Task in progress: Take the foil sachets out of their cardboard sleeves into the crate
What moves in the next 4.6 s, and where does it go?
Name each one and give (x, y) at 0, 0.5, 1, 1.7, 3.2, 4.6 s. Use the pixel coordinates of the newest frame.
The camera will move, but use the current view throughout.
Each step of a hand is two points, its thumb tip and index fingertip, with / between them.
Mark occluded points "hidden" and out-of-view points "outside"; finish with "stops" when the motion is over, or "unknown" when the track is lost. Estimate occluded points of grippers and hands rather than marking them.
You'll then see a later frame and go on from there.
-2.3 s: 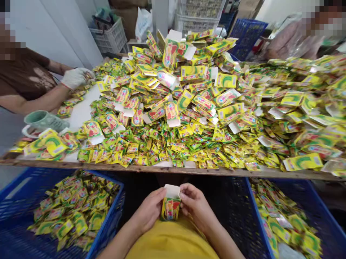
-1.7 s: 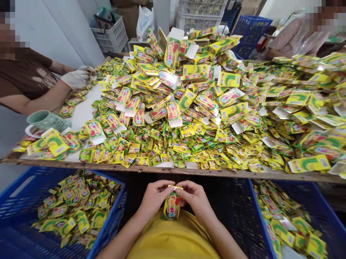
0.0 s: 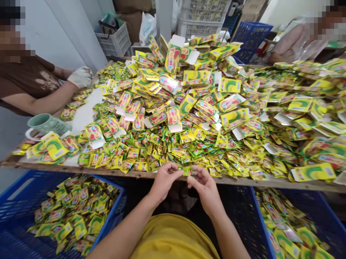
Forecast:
yellow cardboard sleeve: (174, 118) (174, 118) (174, 118) (174, 118) (171, 113) (174, 212)
bunch of yellow-green foil sachets: (187, 171) (186, 173) (190, 176) (205, 169) (214, 175) (173, 198)
left hand: (185, 172)/(180, 172) (182, 171)/(178, 176) (192, 184)/(189, 178) (190, 146)/(187, 141) (174, 126)/(180, 117) (181, 209)/(180, 200)
right hand: (188, 175)/(190, 171) (182, 180)/(183, 179) (192, 177)/(190, 177) (202, 170)/(201, 168) (212, 174)/(208, 175) (178, 198)/(176, 202)

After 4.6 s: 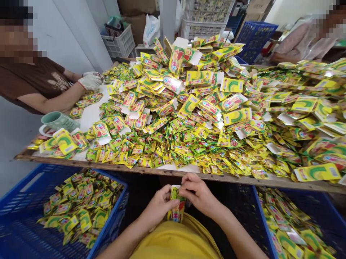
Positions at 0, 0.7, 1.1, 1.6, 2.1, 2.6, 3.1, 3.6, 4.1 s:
left hand: (183, 203)/(182, 195) (176, 194)/(182, 190) (178, 197)/(180, 192) (177, 193)/(178, 191) (178, 193)/(177, 191) (176, 192)/(174, 195) (179, 202)/(182, 198) (95, 187)/(92, 186) (146, 162)/(143, 162)
right hand: (180, 193)/(178, 197) (187, 193)/(185, 190) (181, 195)/(182, 194) (179, 191)/(179, 191) (179, 192)/(179, 194) (178, 195)/(179, 197) (181, 196)/(179, 200) (185, 153)/(179, 147) (189, 150)/(188, 147)

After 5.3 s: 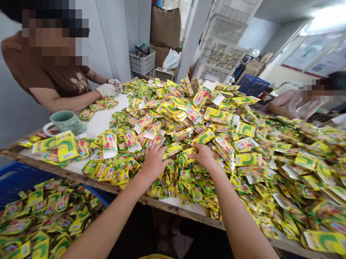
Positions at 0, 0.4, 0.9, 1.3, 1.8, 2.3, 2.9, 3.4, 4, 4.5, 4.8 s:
yellow cardboard sleeve: (172, 150) (168, 149) (177, 239) outside outside outside (188, 252) (188, 253) (186, 250) stops
bunch of yellow-green foil sachets: (190, 152) (188, 152) (192, 187) (213, 217) (214, 245) (187, 238) hidden hidden hidden hidden hidden
left hand: (169, 159)/(168, 150) (162, 155)/(163, 149) (184, 228)/(177, 203) outside/(205, 231) outside/(212, 247) (196, 256)/(191, 244) outside/(196, 240) (189, 240)/(191, 238) (187, 228)/(187, 225) (186, 241)/(190, 232) (188, 240)/(189, 231)
right hand: (190, 156)/(190, 147) (190, 158)/(185, 150) (191, 186)/(193, 179) (210, 222)/(211, 216) (213, 251)/outside (187, 235)/(189, 241) (186, 248)/(187, 254) (191, 241)/(190, 227) (193, 231)/(188, 227) (191, 242)/(189, 234) (193, 240)/(191, 232)

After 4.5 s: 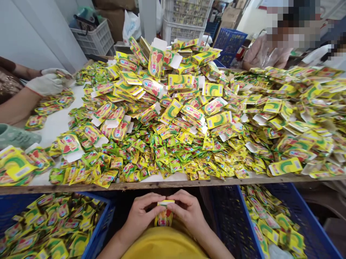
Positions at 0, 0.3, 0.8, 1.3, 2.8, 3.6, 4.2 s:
yellow cardboard sleeve: (164, 214) (164, 213) (164, 212) (157, 215) hidden hidden hidden
bunch of yellow-green foil sachets: hidden hidden hidden hidden (184, 169) (201, 160) (184, 166)
left hand: (163, 207)/(166, 199) (164, 206)/(166, 198) (166, 199)/(169, 197) (156, 202)/(160, 198) unknown
right hand: (168, 206)/(166, 200) (168, 204)/(166, 199) (170, 201)/(170, 200) (162, 202)/(159, 201) (191, 167)/(185, 161) (209, 162)/(207, 163) (186, 169)/(185, 164)

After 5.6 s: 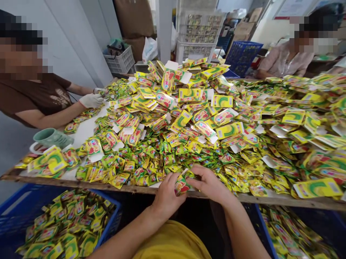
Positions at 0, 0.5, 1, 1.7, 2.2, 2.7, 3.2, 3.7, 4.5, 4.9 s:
yellow cardboard sleeve: (181, 185) (166, 218) (165, 220) (165, 221) (139, 213) hidden hidden hidden hidden hidden
yellow cardboard sleeve: (205, 130) (205, 130) (205, 130) (205, 130) (205, 130) (205, 130) (205, 130) (211, 131) (176, 168) (180, 187)
bunch of yellow-green foil sachets: hidden hidden hidden hidden hidden (171, 162) (170, 162) (196, 176) (191, 167) (194, 186)
left hand: (184, 193)/(183, 176) (175, 216)/(175, 204) (167, 202)/(168, 200) (167, 214)/(169, 208) (139, 203)/(138, 195) unknown
right hand: (188, 180)/(189, 183) (173, 203)/(173, 207) (170, 202)/(167, 201) (170, 212)/(168, 210) (197, 164)/(187, 158) (174, 159)/(177, 164) (170, 162)/(173, 163) (197, 173)/(196, 173) (190, 168)/(190, 169) (187, 180)/(193, 187)

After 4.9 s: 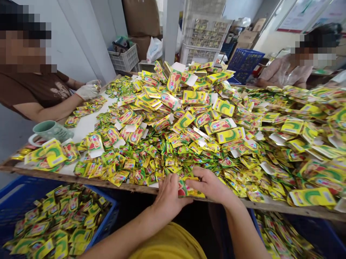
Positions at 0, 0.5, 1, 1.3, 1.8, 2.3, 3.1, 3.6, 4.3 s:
yellow cardboard sleeve: (180, 188) (164, 220) (159, 223) (157, 221) (156, 222) (160, 218) (160, 224) (160, 221) hidden
bunch of yellow-green foil sachets: (194, 187) (169, 201) (164, 206) hidden hidden hidden hidden hidden hidden
left hand: (189, 199)/(181, 185) (174, 215)/(172, 203) (167, 217)/(167, 206) (167, 220)/(168, 207) (159, 216)/(164, 206) (160, 200)/(161, 200) (163, 222)/(167, 210) (161, 208)/(165, 207) unknown
right hand: (188, 181)/(193, 188) (173, 203)/(166, 201) (168, 201)/(165, 201) (158, 214)/(159, 224) (165, 210)/(164, 203) (163, 199)/(161, 200) (167, 216)/(164, 210) (165, 210)/(164, 210) (180, 169)/(179, 169)

